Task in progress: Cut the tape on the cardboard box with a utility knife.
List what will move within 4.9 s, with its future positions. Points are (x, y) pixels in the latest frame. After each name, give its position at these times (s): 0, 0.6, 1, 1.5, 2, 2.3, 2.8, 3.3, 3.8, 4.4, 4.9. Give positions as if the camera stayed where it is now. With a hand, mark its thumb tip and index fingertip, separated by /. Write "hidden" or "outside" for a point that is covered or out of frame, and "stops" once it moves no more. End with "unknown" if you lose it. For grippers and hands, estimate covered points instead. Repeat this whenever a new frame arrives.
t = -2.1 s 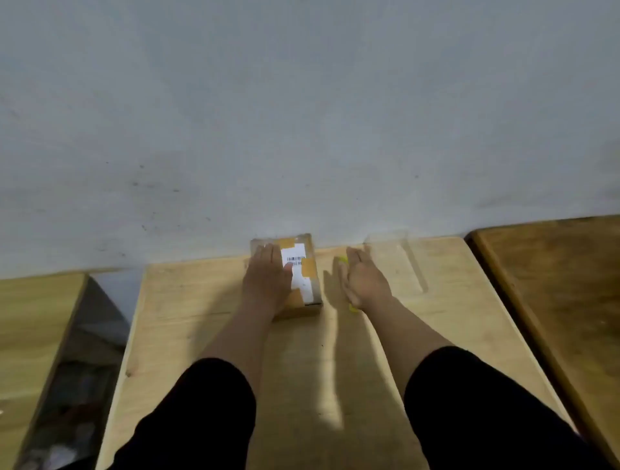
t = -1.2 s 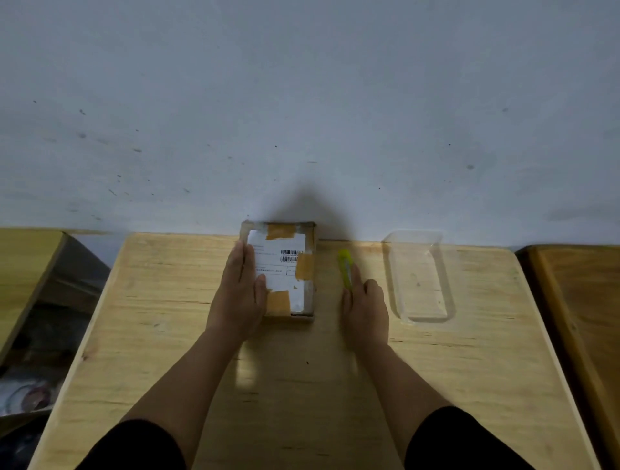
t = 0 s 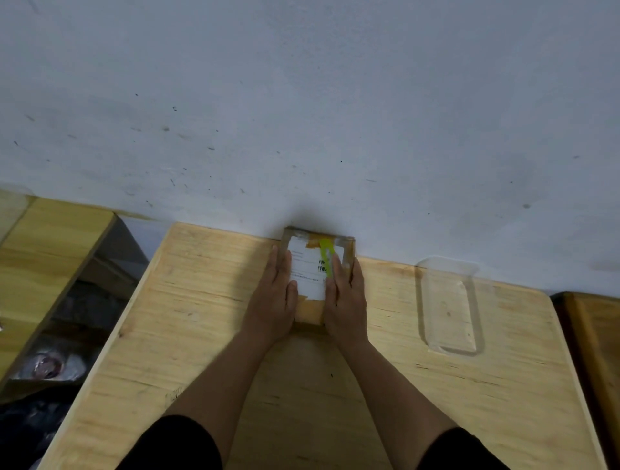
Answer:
cardboard box with shipping label: (314, 277) (307, 324) (281, 421) (266, 427) (285, 436) (287, 434) (294, 432) (297, 432) (296, 431) (294, 436) (283, 433)
yellow-green utility knife: (328, 261) (335, 305) (314, 406) (317, 432) (336, 446) (340, 434) (337, 370) (328, 356) (349, 356) (385, 400) outside
left hand: (294, 277)/(284, 244) (284, 324)/(272, 287) (256, 422)/(247, 374) (244, 409)/(237, 363) (257, 416)/(249, 370) (261, 409)/(250, 362) (264, 401)/(251, 359) (265, 403)/(252, 359) (262, 402)/(249, 359) (264, 404)/(252, 360) (252, 420)/(245, 373)
right hand: (329, 276)/(335, 250) (332, 322)/(351, 295) (312, 426)/(335, 388) (319, 446)/(337, 406) (338, 456)/(339, 421) (344, 441)/(341, 405) (342, 371)/(331, 348) (338, 354)/(320, 340) (356, 354)/(334, 340) (392, 404)/(379, 372) outside/(368, 456)

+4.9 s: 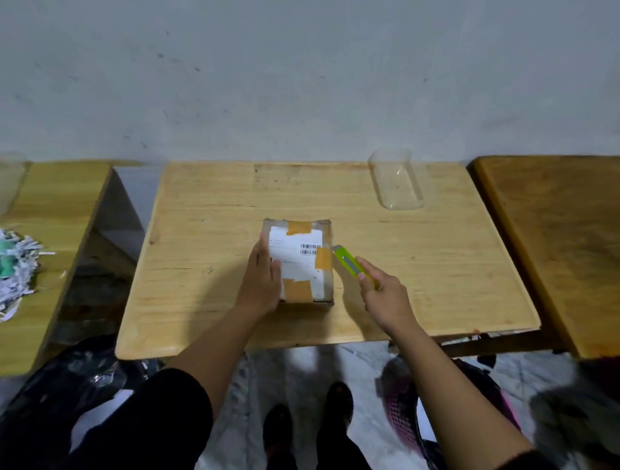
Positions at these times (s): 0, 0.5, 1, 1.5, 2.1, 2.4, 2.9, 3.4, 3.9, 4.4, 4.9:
yellow-green utility knife: (355, 266) (353, 270) (358, 287) (335, 304) (314, 298) (319, 300) (311, 301) (340, 305) (337, 288) (333, 298) (335, 292)
left hand: (274, 258)/(261, 233) (274, 257)/(260, 231) (276, 256)/(265, 230) (269, 265)/(265, 239) (267, 267)/(262, 241) stops
right hand: (359, 272)/(355, 254) (356, 274)/(351, 257) (363, 291)/(356, 274) (348, 311)/(332, 291) (327, 301)/(308, 287) (331, 304)/(312, 291) (324, 300)/(302, 287) (355, 307)/(332, 296) (337, 294)/(338, 278) (335, 317)/(334, 274) (342, 306)/(346, 284)

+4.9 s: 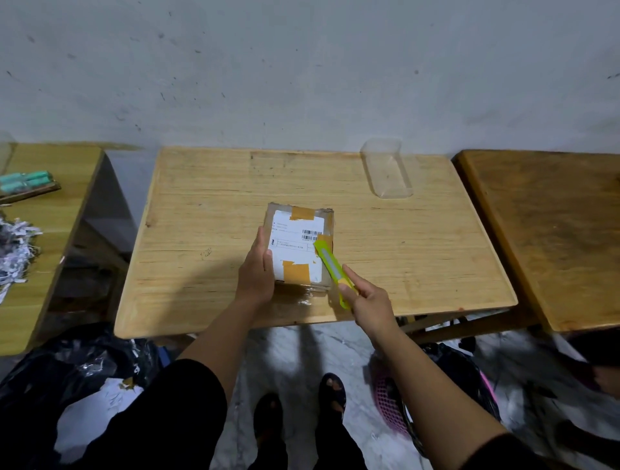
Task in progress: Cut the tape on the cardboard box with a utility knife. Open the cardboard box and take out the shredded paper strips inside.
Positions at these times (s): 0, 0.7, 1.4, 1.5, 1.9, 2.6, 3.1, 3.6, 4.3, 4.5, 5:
cardboard box with shipping label: (299, 248) (298, 249) (298, 249) (297, 249) (293, 237) (292, 237) (291, 237) (294, 235) (297, 230) (296, 228) (297, 212)
yellow-green utility knife: (333, 270) (366, 206) (362, 191) stops
left hand: (266, 249)/(261, 226) (267, 247)/(259, 229) (280, 270)/(245, 265) (291, 274)/(251, 270) (259, 248)/(228, 239) (292, 268)/(244, 223) (290, 267)/(242, 225) (287, 267)/(248, 229) (284, 259)/(253, 222) (282, 256)/(255, 220) (284, 256)/(256, 217)
right hand: (340, 283)/(343, 264) (365, 216)/(372, 205) (337, 213)/(333, 202) (330, 213)/(323, 204) (332, 232)/(336, 215) (319, 258)/(321, 248) (314, 255)/(316, 253) (317, 253)/(316, 253) (321, 249)/(318, 249) (322, 238)/(319, 239) (334, 157)/(351, 144)

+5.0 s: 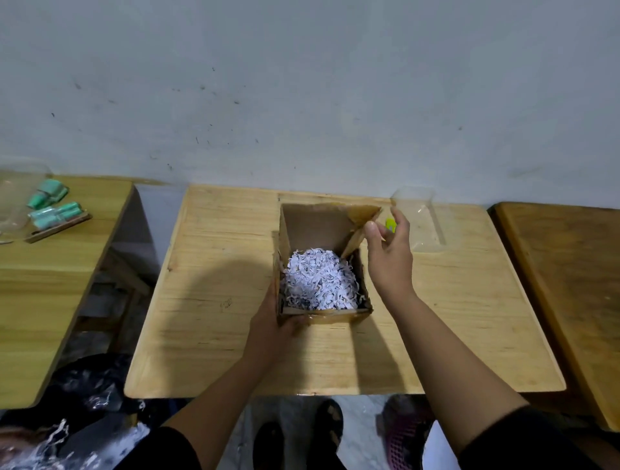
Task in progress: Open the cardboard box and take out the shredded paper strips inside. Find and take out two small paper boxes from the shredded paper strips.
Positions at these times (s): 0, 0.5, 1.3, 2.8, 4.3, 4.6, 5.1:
bunch of white shredded paper: (321, 281) (324, 281) (316, 286) (433, 309) stops
left hand: (306, 317)/(279, 272) (320, 303)/(315, 252) (324, 293)/(313, 255) (433, 325)/(422, 282) (321, 264)/(309, 245) (284, 273)/(274, 244) (283, 273)/(274, 247)
right hand: (370, 223)/(388, 207) (331, 308)/(319, 251) (318, 300)/(318, 255) (434, 330)/(435, 284) (364, 272)/(359, 249) (311, 279)/(309, 255) (301, 294)/(276, 274)

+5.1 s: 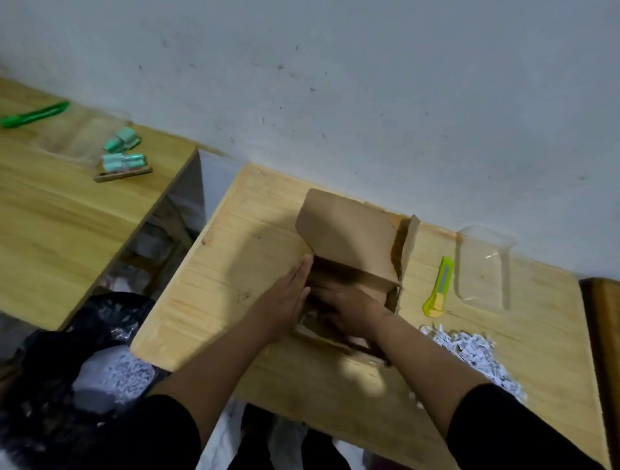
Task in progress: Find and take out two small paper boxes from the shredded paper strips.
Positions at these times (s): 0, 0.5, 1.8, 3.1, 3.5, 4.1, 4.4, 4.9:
cardboard box with shipping label: (349, 289) (348, 292) (339, 300) (356, 309) (355, 302) (345, 295) (349, 296) (351, 298)
few white paper scraps: (320, 307) (320, 307) (320, 307) (327, 328) (326, 328) (352, 314) (407, 324) (452, 378)
left hand: (309, 284)/(308, 253) (309, 292)/(313, 258) (300, 300)/(302, 267) (317, 310)/(317, 278) (313, 304)/(316, 271) (309, 297)/(310, 266) (308, 297)/(310, 266) (338, 301)/(347, 280)
right hand: (322, 312)/(302, 282) (365, 322)/(319, 294) (334, 343)/(307, 297) (317, 328)/(311, 312) (324, 316)/(316, 316) (349, 304)/(346, 302) (408, 320)/(402, 315) (447, 369)/(441, 359)

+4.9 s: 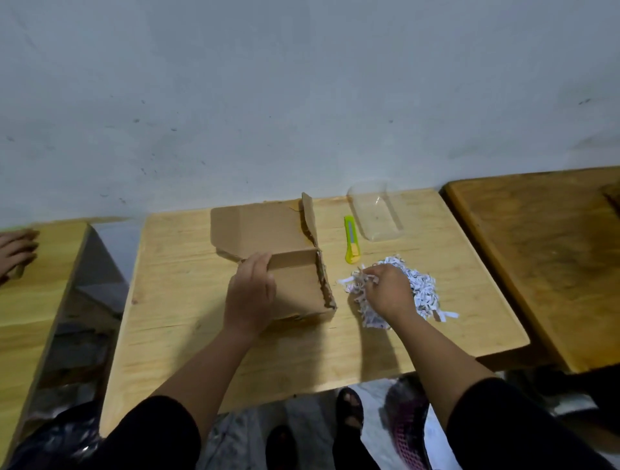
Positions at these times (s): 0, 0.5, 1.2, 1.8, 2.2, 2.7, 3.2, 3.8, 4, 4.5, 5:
bunch of white shredded paper: (405, 291) (383, 285) (386, 291) (376, 292) (379, 287) (379, 287) (379, 287) (379, 287) (382, 278) (389, 275) (389, 275)
small brown paper box with red and green contents: hidden hidden (395, 269) (392, 268) (393, 270) (404, 252) (432, 225) stops
left hand: (268, 273)/(267, 255) (390, 294)/(386, 265) (362, 275)/(363, 252) (382, 268)/(368, 256) (386, 272)/(369, 256) (387, 272)/(373, 258) (382, 274)/(367, 260) (394, 274)/(386, 261) (404, 288)/(395, 271) (391, 300)/(383, 276) (390, 292)/(379, 269)
right hand: (369, 280)/(364, 277) (393, 286)/(389, 267) (429, 258)/(418, 251) (430, 265)/(425, 268) (412, 275)/(407, 261) (425, 257)/(422, 243) (444, 234)/(450, 231) (420, 237)/(418, 236) (402, 279)/(397, 273) (438, 281)/(432, 282) (431, 287)/(427, 283)

